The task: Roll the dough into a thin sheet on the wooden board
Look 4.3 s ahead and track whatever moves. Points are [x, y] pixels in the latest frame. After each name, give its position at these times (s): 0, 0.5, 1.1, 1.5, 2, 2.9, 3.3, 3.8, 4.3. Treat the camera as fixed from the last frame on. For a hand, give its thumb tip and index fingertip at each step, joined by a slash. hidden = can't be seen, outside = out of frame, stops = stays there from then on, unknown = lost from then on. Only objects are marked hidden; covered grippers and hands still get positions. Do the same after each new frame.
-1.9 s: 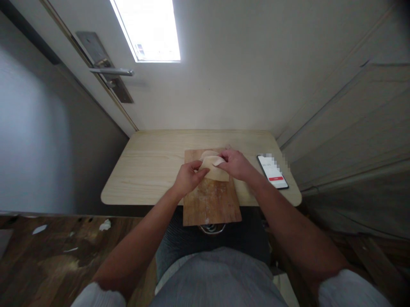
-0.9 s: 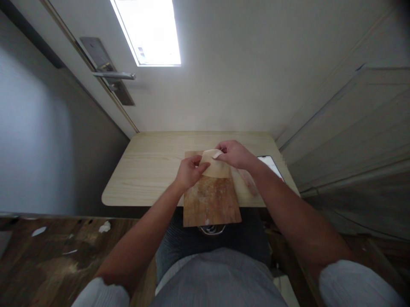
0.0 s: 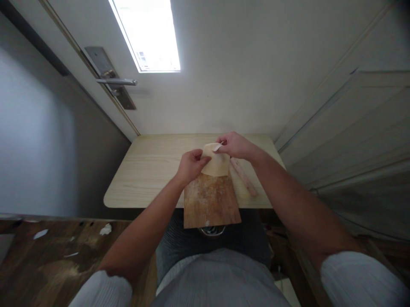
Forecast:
pale dough sheet: [215, 161] [215, 158] [215, 156] [215, 156] [216, 154] [217, 143] [217, 147] [211, 189] [211, 203]
left hand: [211, 159]/[208, 162] [212, 156]/[209, 159] [212, 153]/[211, 153] [211, 167]/[209, 161] [211, 164]/[210, 164] [214, 154]/[212, 154] [211, 157]/[210, 156] [202, 202]/[208, 199] [197, 213]/[205, 209]
right hand: [215, 151]/[215, 151] [216, 149]/[216, 148] [216, 146]/[217, 145] [216, 147]/[216, 146] [217, 144]/[217, 142] [214, 131]/[218, 128] [215, 133]/[219, 135] [223, 214]/[216, 214] [219, 243]/[212, 238]

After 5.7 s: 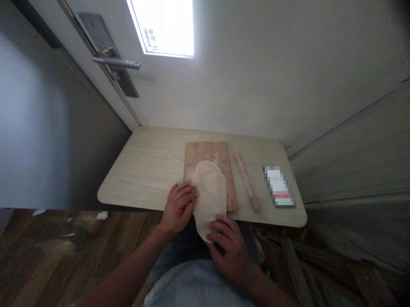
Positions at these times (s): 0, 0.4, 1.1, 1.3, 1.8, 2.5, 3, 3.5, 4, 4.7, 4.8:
pale dough sheet: [209, 198] [211, 191] [208, 192] stops
wooden rolling pin: [247, 181] [244, 175] [208, 180] [210, 182] [209, 179] [207, 171] [207, 175] [209, 176] [207, 163] [208, 160] [208, 159]
left hand: [191, 200]/[199, 199] [207, 175]/[204, 163] [189, 159]/[191, 154] [203, 173]/[202, 163] [204, 164]/[204, 156] [204, 150]/[203, 148] [201, 159]/[199, 154] [199, 167]/[194, 173] [199, 153]/[197, 153] [201, 146]/[201, 140] [201, 144]/[201, 138]
right hand: [214, 244]/[207, 242] [242, 187]/[250, 179] [225, 187]/[220, 179] [217, 187]/[216, 176] [216, 172]/[219, 161] [215, 159]/[218, 151] [215, 169]/[219, 160] [216, 181]/[219, 175] [218, 159]/[217, 158] [218, 152]/[219, 146] [218, 151]/[219, 144]

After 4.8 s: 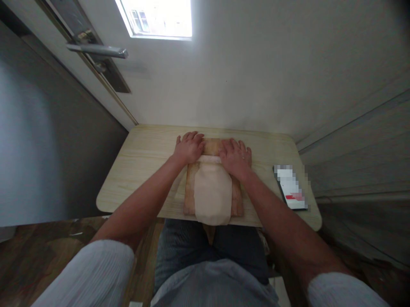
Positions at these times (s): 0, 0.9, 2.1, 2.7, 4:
wooden rolling pin: [211, 159] [213, 167] [212, 165] [210, 157] [214, 160]
left hand: [204, 142]/[204, 136] [206, 159]/[204, 148] [205, 157]/[203, 147] [205, 139]/[204, 133] [212, 146]/[209, 137]
right hand: [223, 150]/[224, 141] [223, 167]/[228, 155] [220, 159]/[224, 149] [217, 143]/[221, 134] [220, 149]/[226, 140]

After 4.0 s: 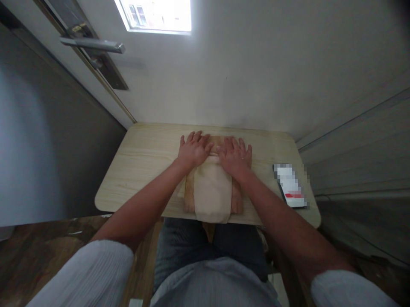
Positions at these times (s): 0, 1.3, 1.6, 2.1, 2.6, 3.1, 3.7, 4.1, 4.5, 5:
wooden rolling pin: [213, 159] [217, 165] [218, 161] [219, 159] [218, 168] [220, 163] [222, 159] [224, 157] [224, 157] [221, 161]
left hand: [212, 144]/[209, 136] [215, 156]/[211, 145] [218, 146]/[214, 138] [218, 141]/[214, 134] [214, 157]/[213, 146] [219, 146]/[216, 140] [221, 138]/[216, 133] [221, 131]/[215, 133] [221, 131]/[216, 133] [217, 141]/[216, 135]
right hand: [220, 148]/[226, 139] [225, 156]/[229, 147] [225, 148]/[231, 140] [230, 145]/[234, 136] [227, 164]/[231, 153] [229, 153]/[233, 145] [234, 144]/[235, 142] [233, 139]/[237, 139] [233, 140]/[237, 139] [229, 148]/[234, 144]

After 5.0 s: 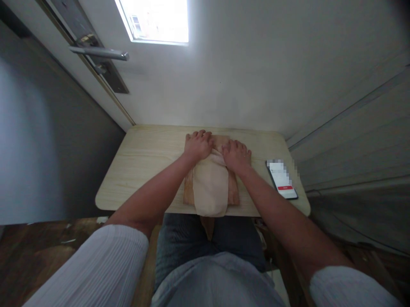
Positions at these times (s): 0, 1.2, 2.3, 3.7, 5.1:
pale dough sheet: [210, 184] [211, 183] [204, 194] stops
wooden rolling pin: [217, 159] [211, 165] [214, 187] [208, 169] [205, 163]
wooden cutting board: [211, 169] [211, 169] [211, 183] stops
left hand: [213, 140]/[212, 134] [192, 154]/[189, 150] [188, 171]/[193, 166] [198, 160]/[198, 155] [196, 146]/[193, 150]
right hand: [225, 147]/[229, 142] [227, 174]/[226, 167] [229, 204]/[227, 195] [213, 154]/[215, 147] [207, 138]/[218, 141]

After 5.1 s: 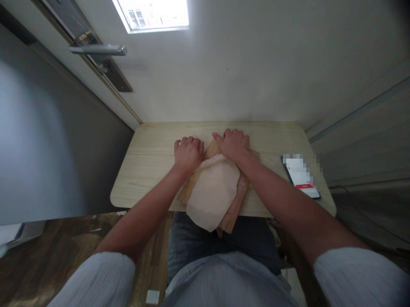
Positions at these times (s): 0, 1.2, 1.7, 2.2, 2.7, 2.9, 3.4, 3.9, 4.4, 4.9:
wooden rolling pin: [213, 160] [222, 167] [220, 160] [220, 157] [221, 154] [220, 154] [219, 151] [218, 150] [221, 158] [224, 174]
left hand: [203, 143]/[201, 147] [213, 164]/[210, 156] [213, 151]/[207, 152] [214, 149]/[207, 152] [214, 146]/[208, 150] [213, 145]/[207, 149] [211, 140]/[207, 148] [211, 137]/[206, 145] [216, 151]/[213, 143] [217, 179]/[219, 164]
right hand: [215, 133]/[227, 136] [233, 155]/[236, 149] [225, 143]/[232, 143] [224, 137]/[234, 138] [222, 132]/[234, 136] [221, 131]/[234, 136] [219, 126]/[230, 136] [219, 124]/[229, 134] [226, 142]/[232, 139] [229, 182]/[236, 166]

